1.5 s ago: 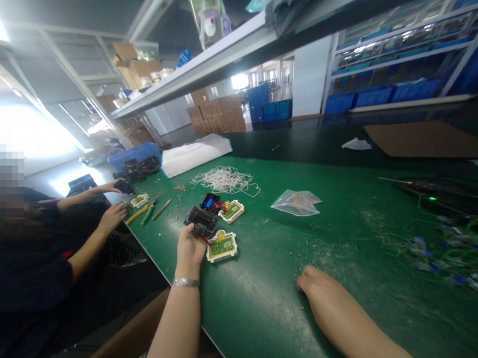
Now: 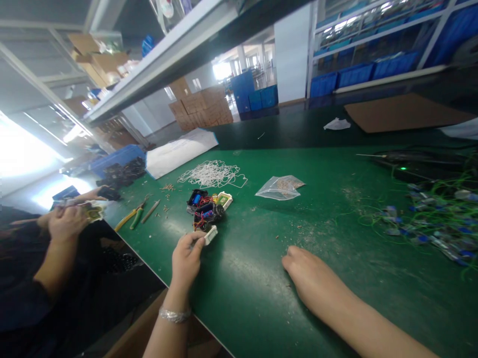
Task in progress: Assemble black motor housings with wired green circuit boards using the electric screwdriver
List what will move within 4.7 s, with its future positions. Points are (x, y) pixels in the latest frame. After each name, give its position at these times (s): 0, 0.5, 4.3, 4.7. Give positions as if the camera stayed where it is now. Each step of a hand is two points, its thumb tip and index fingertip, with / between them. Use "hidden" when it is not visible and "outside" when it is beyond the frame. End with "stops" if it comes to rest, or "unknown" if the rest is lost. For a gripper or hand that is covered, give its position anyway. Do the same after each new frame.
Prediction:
left hand: (202, 237)/(205, 236) (196, 224)/(198, 227) (271, 221)/(268, 210) (259, 214)/(260, 216)

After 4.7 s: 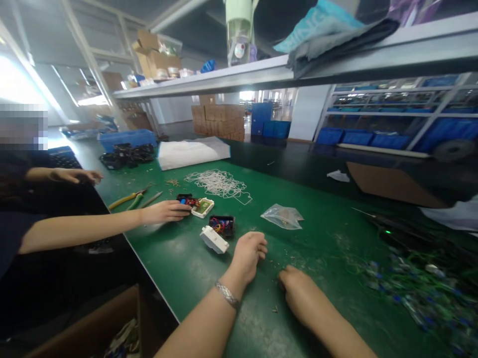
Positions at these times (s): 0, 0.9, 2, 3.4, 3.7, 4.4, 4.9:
left hand: (264, 235)/(263, 237) (273, 262)/(272, 262) (273, 318)/(276, 314) unknown
right hand: (293, 287)/(283, 293) (294, 260)/(292, 259) (301, 263)/(298, 264) (278, 272)/(280, 268) (436, 326)/(422, 297) outside outside

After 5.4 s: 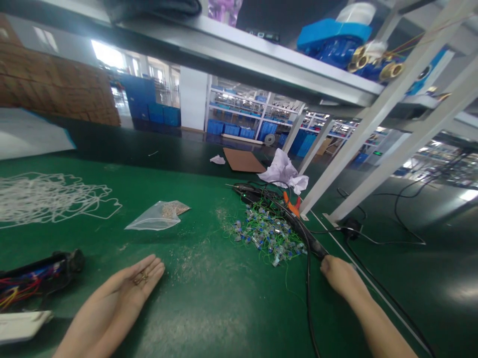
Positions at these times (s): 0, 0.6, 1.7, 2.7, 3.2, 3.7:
handful of small screws: (140, 278) (172, 291) (161, 282) (141, 236) hidden hidden
left hand: (140, 270)/(152, 255) (181, 274)/(189, 269) (167, 265)/(175, 266) (118, 224)/(145, 222) unknown
right hand: (326, 265)/(324, 269) (182, 298)/(184, 294) (238, 217)/(241, 218) (219, 272)/(213, 278) stops

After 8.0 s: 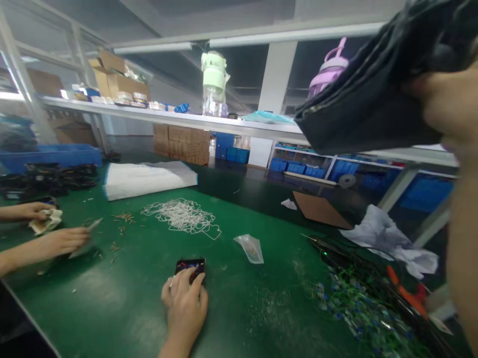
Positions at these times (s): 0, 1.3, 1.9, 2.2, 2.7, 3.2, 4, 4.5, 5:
black motor housing with wires: (190, 268) (179, 262) stops
green circuit board in white casing: (171, 285) (187, 275) stops
clear plastic bag of screws: (250, 249) (253, 238) (253, 228) (250, 226) (246, 232) (233, 238) (232, 230) (225, 224) (225, 226)
dark gray cloth: hidden outside (293, 286) (291, 275) outside (217, 286) (284, 243) (227, 250) (293, 251)
left hand: (198, 284)/(203, 274) (251, 232)/(247, 233) (250, 218)/(245, 220) (249, 217)/(244, 219) (243, 223)/(239, 225) (229, 231)/(227, 231) (228, 223)/(222, 223) (223, 219)/(217, 220) (223, 219)/(219, 220)

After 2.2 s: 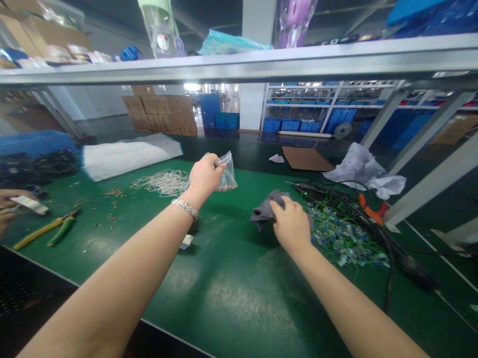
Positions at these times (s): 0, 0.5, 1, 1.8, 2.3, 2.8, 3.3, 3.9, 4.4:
clear plastic bag of screws: (225, 173) (220, 178) (209, 185) (206, 178) (198, 174) (198, 174) (202, 177) (206, 179) (204, 181)
dark gray cloth: (269, 210) (183, 295) (209, 230) (266, 188) (217, 204) (276, 195) (250, 208) (280, 196) (230, 283)
left hand: (223, 165)/(220, 168) (217, 170)/(214, 173) (205, 180)/(204, 181) (201, 172)/(198, 174) (196, 169)/(192, 172) (196, 169)/(193, 171) (202, 171)/(199, 173) (205, 174)/(201, 173) (202, 174)/(196, 172)
right hand: (278, 216)/(272, 203) (184, 307)/(179, 293) (203, 229)/(198, 222) (267, 189)/(265, 184) (214, 204)/(210, 198) (274, 192)/(276, 191) (259, 204)/(253, 200) (289, 195)/(283, 186) (224, 297)/(221, 282)

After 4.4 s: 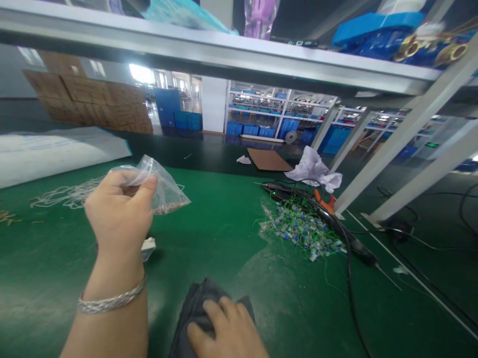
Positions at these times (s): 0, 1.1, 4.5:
clear plastic bag of screws: (161, 188) (169, 190) (186, 198)
dark gray cloth: (205, 314) (281, 228) (387, 189)
left hand: (156, 178)/(147, 176) (167, 181)/(161, 180) (183, 188)/(174, 189)
right hand: (199, 338)/(193, 316) (302, 233)/(285, 215) (399, 193)/(396, 178)

